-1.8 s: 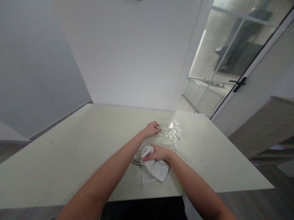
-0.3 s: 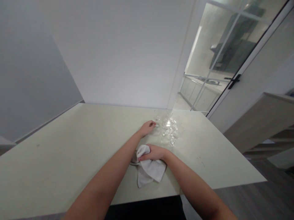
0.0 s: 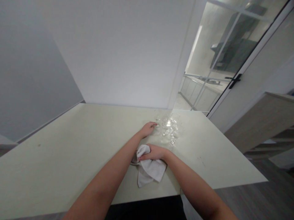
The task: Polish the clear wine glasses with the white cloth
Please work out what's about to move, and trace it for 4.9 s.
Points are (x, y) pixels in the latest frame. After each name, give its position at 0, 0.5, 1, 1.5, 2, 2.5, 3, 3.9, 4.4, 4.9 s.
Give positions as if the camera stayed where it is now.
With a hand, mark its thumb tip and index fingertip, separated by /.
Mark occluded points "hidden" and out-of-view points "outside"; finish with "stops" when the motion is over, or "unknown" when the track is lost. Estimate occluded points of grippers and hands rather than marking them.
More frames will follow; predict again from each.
bunch of clear wine glasses: (163, 131) (163, 131) (163, 131) (163, 131) (163, 131) (163, 131) (165, 135) (151, 129) (108, 123) (107, 123)
left hand: (157, 128)/(158, 126) (149, 130)/(146, 128) (151, 136)/(149, 135) (159, 145)/(160, 145) (158, 141)/(159, 140) (156, 138)/(157, 135) (168, 127)/(177, 128) (148, 128)/(150, 129) (106, 119)/(108, 118) (129, 112)/(129, 107)

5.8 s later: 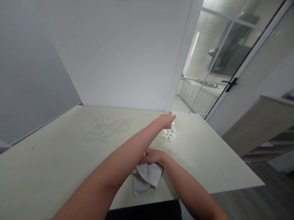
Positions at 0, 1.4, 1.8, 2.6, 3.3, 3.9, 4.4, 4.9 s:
white cloth: (147, 175) hidden (144, 173) (144, 172) (141, 152) (143, 152) (144, 151) (145, 149)
bunch of clear wine glasses: (168, 130) (163, 130) (129, 134) (116, 134) (111, 126) stops
left hand: (170, 128)/(174, 120) (164, 123)/(166, 122) (129, 127)/(131, 127) (119, 127)/(118, 121) (147, 138)/(145, 141) (147, 141)/(143, 145) (146, 144)/(143, 147) (147, 141)/(144, 145)

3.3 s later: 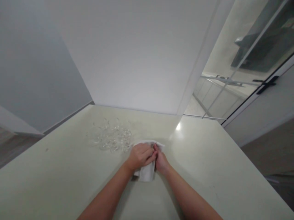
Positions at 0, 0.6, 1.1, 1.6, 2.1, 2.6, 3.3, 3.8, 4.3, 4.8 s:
white cloth: (147, 165) (149, 164) (150, 162) (151, 160) (152, 155) (153, 154) (161, 150) (167, 147) (157, 156) (157, 155)
clear wine glass: (127, 137) (127, 137) (127, 137) (127, 137) (128, 139) (136, 138) (147, 134) (157, 145) (156, 148) (155, 148)
left hand: (155, 150)/(152, 153) (154, 151)/(150, 155) (153, 152)/(150, 156) (154, 150)/(151, 154) (140, 144)/(139, 141) (144, 142)/(140, 135) (149, 138)/(147, 129) (156, 153)/(156, 139) (154, 155)/(155, 141) (154, 153)/(156, 142)
right hand: (153, 146)/(149, 147) (155, 147)/(151, 147) (152, 147)/(154, 145) (157, 144)/(155, 143) (159, 143)/(156, 142) (161, 142)/(157, 142) unknown

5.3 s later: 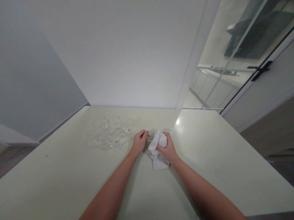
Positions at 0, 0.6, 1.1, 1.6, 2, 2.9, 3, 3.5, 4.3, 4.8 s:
white cloth: (158, 152) (158, 152) (160, 154) (162, 156) (165, 158) (165, 156) (166, 156) (166, 156) (163, 153) (164, 152)
clear wine glass: (155, 141) (154, 140) (155, 141) (154, 142) (158, 145) (156, 145) (156, 145) (156, 145) (165, 136) (167, 136)
left hand: (148, 132)/(149, 138) (146, 129)/(150, 136) (150, 136)/(150, 141) (146, 135)/(148, 139) (154, 147)/(151, 145) (148, 139)/(148, 142) (148, 138)/(148, 142) (148, 137)/(148, 142) (157, 145)/(157, 142) (159, 144)/(159, 146)

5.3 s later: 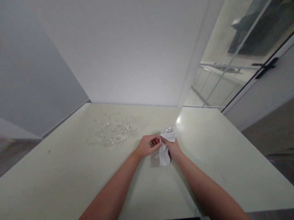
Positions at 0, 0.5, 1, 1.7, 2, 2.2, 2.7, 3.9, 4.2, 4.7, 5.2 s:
white cloth: (165, 150) (165, 149) (165, 145) (164, 145) (164, 144) (165, 143) (165, 143) (165, 139) stops
clear wine glass: (167, 133) (169, 133) (172, 132) (172, 132) (173, 132) (175, 131) stops
left hand: (162, 144)/(159, 144) (162, 149)/(157, 147) (164, 154)/(164, 143) (160, 149)/(163, 143) (162, 148)/(161, 142) (163, 147)/(159, 140) (163, 145)/(157, 149) (159, 138)/(158, 141) (163, 144)/(157, 140) (162, 142)/(160, 142) (163, 145)/(162, 142)
right hand: (160, 137)/(163, 135) (162, 137)/(164, 135) (165, 133)/(167, 132) (165, 132)/(168, 132) (166, 132)/(169, 132) (168, 131)/(170, 131) (169, 130)/(171, 131) stops

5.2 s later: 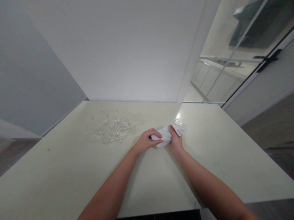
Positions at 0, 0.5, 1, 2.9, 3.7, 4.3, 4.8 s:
white cloth: (164, 136) (164, 135) (164, 136) (160, 155) (158, 145) (158, 151) (157, 151)
clear wine glass: (176, 126) (176, 126) (177, 127) (155, 132) (152, 128) (152, 133) (137, 122)
left hand: (163, 141)/(161, 139) (161, 138)/(159, 139) (155, 131)/(154, 133) (154, 132)/(157, 126) (156, 131)/(151, 120) (159, 138)/(148, 124) (152, 122)/(137, 112)
right hand: (170, 126)/(172, 126) (170, 126)/(172, 126) (170, 126)/(172, 126) (154, 143)/(156, 136) (161, 130)/(158, 130) (158, 134)/(154, 134) (155, 139)/(151, 141)

